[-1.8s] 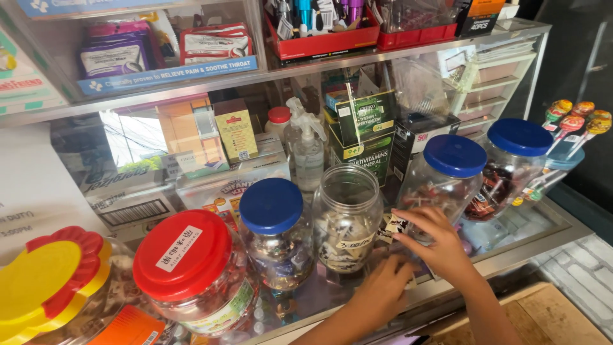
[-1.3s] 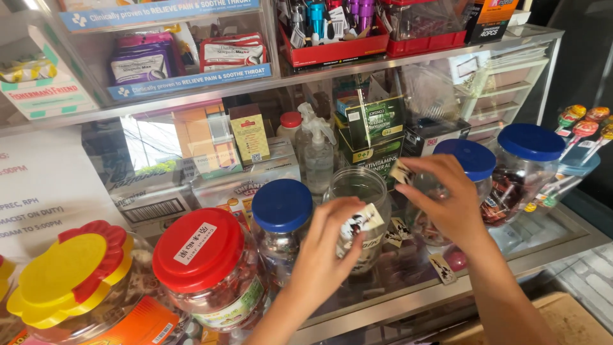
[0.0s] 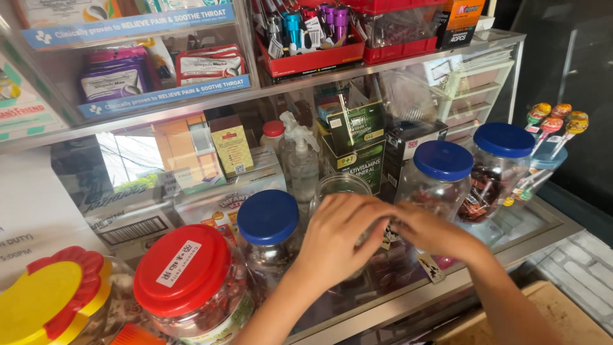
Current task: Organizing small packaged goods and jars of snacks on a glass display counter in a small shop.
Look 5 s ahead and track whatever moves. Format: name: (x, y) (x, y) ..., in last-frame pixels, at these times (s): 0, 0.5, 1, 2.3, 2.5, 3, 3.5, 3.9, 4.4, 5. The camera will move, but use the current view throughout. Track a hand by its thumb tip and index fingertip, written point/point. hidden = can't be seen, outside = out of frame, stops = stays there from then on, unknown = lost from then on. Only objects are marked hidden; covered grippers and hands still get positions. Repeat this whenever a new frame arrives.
cream and black candy packet: hidden hidden hidden hidden hidden hidden (371, 271) (335, 252) (333, 196) hidden
cream and black candy packet: hidden hidden hidden (394, 256) (396, 256) (392, 263) (398, 250) (395, 196) hidden hidden
left hand: (383, 223)/(388, 211) (394, 249)/(403, 236) (384, 242)/(390, 233) (384, 289)/(388, 255) (395, 295)/(390, 270) (374, 299)/(381, 285) (362, 297)/(375, 288) (327, 273)/(331, 260) (322, 217)/(326, 208) (355, 218)/(358, 209)
right hand: (393, 229)/(385, 214) (370, 250)/(361, 222) (380, 258)/(368, 236) (407, 269)/(396, 244) (411, 268)/(398, 245) (402, 257)/(397, 250) (412, 242)/(406, 233) (415, 186)/(412, 175) (356, 176)/(351, 169) (400, 178)/(394, 174)

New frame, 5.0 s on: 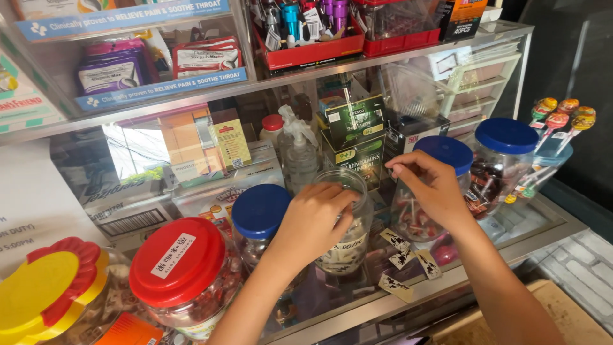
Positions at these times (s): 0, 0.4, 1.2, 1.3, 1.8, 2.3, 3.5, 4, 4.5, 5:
cream and black candy packet: (395, 240) (395, 240) (395, 240) (395, 240) (395, 240) (395, 240) (395, 240) (395, 240) (386, 262) (389, 274)
cream and black candy packet: (428, 265) (428, 265) (428, 265) (428, 265) (428, 265) (428, 265) (428, 265) (428, 265) (428, 265) (412, 257)
cream and black candy packet: (396, 287) (396, 287) (392, 287) (392, 283) (350, 246) (303, 234) hidden hidden hidden hidden
cream and black candy packet: (401, 258) (401, 258) (394, 257) (392, 256) (381, 212) hidden hidden hidden hidden hidden
left hand: (347, 210)/(351, 201) (373, 255)/(379, 250) (378, 292)/(379, 284) (380, 285)/(382, 277) (335, 257)/(338, 246) (290, 248)/(289, 238) (333, 183)/(344, 177) (383, 253)/(388, 242) (373, 277)/(382, 249) (381, 282)/(386, 262)
right hand: (397, 169)/(391, 165) (393, 217)/(387, 211) (402, 267)/(387, 250) (399, 267)/(387, 250) (392, 229)/(383, 205) (339, 196)/(328, 179) (398, 203)/(388, 196) (398, 244)/(389, 232) (405, 251)/(396, 238) (417, 267)/(422, 252)

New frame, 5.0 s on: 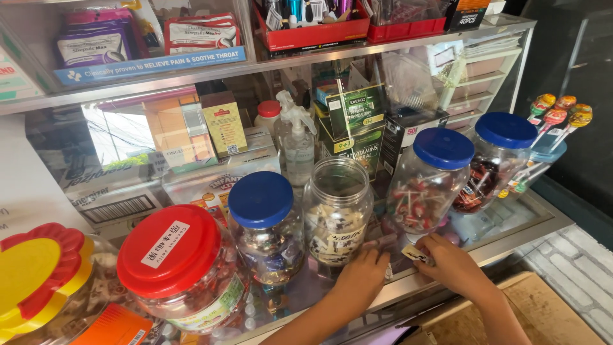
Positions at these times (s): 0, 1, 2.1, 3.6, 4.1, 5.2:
cream and black candy packet: (388, 270) (352, 158) hidden hidden hidden hidden
cream and black candy packet: (415, 254) (421, 187) hidden hidden hidden hidden
left hand: (379, 277)/(385, 257) (345, 175)/(347, 154) (346, 224)/(350, 214) outside outside outside
right hand: (416, 263)/(421, 248) (430, 192)/(426, 180) (411, 184)/(406, 169) outside outside outside

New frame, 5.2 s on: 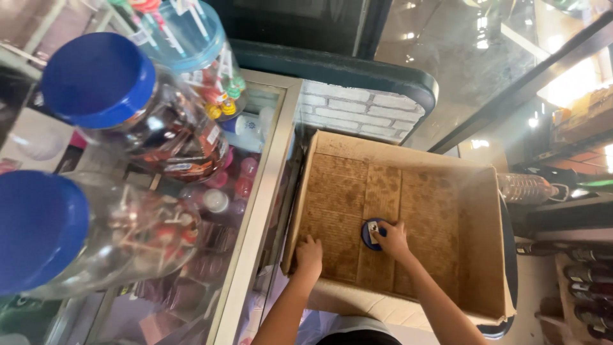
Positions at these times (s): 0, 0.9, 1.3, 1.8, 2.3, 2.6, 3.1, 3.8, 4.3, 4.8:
blue jar lid: (376, 234) (294, 240) (177, 301) outside outside outside outside outside outside outside
cream and black candy packet: (373, 231) (319, 236) (217, 252) outside outside outside hidden hidden hidden hidden
cream and black candy packet: hidden (292, 330) outside outside outside outside hidden outside hidden hidden
left hand: (313, 250)/(314, 242) (297, 336)/(292, 308) outside outside outside outside unknown
right hand: (372, 232)/(378, 224) (334, 213)/(329, 214) (236, 219)/(232, 216) (147, 343)/outside outside outside unknown

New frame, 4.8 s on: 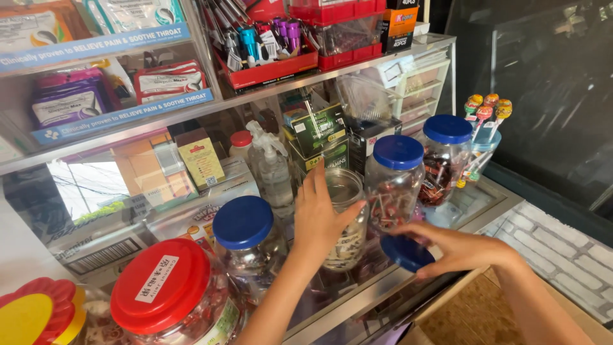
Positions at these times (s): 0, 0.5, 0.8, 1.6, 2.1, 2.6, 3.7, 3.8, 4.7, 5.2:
blue jar lid: (407, 252) (345, 177) (346, 180) (345, 176) (343, 177) (338, 177) (334, 174) (333, 175) (329, 176) (334, 178)
left hand: (363, 204)/(318, 160) (366, 206)/(306, 170) (365, 208)/(313, 170) (368, 209)/(311, 171) (366, 207)/(311, 168) (363, 211)/(313, 168) (365, 210)/(310, 169) (364, 210)/(310, 170) (363, 208)/(302, 170) (364, 209)/(299, 172)
right hand: (419, 277)/(392, 232) (346, 203)/(330, 171) (342, 207)/(334, 174) (346, 195)/(334, 162) (341, 205)/(328, 170) (334, 205)/(325, 170) (337, 203)/(323, 170) (336, 203)/(323, 170) (320, 205)/(311, 171) (352, 208)/(320, 165)

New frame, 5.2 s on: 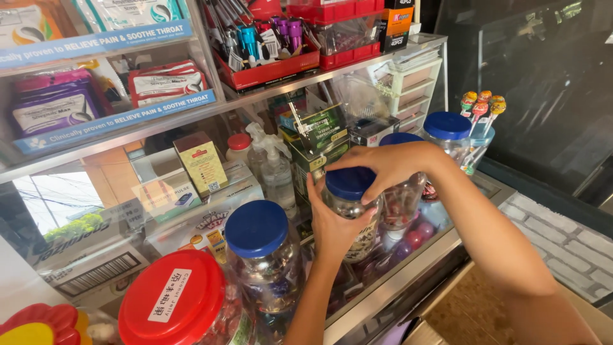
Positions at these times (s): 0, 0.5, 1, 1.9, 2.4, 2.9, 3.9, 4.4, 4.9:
clear jar of cream-wrapped candies with price label: (352, 217) (351, 215) (351, 216) (349, 220) (353, 218) (343, 214) (329, 208) stops
blue jar lid: (351, 179) (350, 179) (348, 180) (345, 185) (346, 185) (338, 183) (322, 178) (320, 173) (318, 172)
blue-lidded jar of red lollipops: (399, 184) (399, 184) (399, 184) (399, 184) (399, 184) (399, 184) (381, 182) stops
left hand: (374, 209)/(305, 174) (373, 211)/(307, 175) (370, 212)/(305, 175) (368, 213)/(304, 179) (370, 214)/(309, 179) (364, 250)/(310, 217) (357, 237)/(301, 223) (356, 234)/(301, 223) (289, 287)/(242, 296)
right hand: (365, 208)/(328, 167) (363, 203)/(324, 146) (336, 194)/(346, 152) (354, 212)/(325, 166) (346, 211)/(348, 172) (407, 203)/(430, 187) (378, 220)/(402, 191) (378, 218)/(402, 189) (400, 221)/(419, 205)

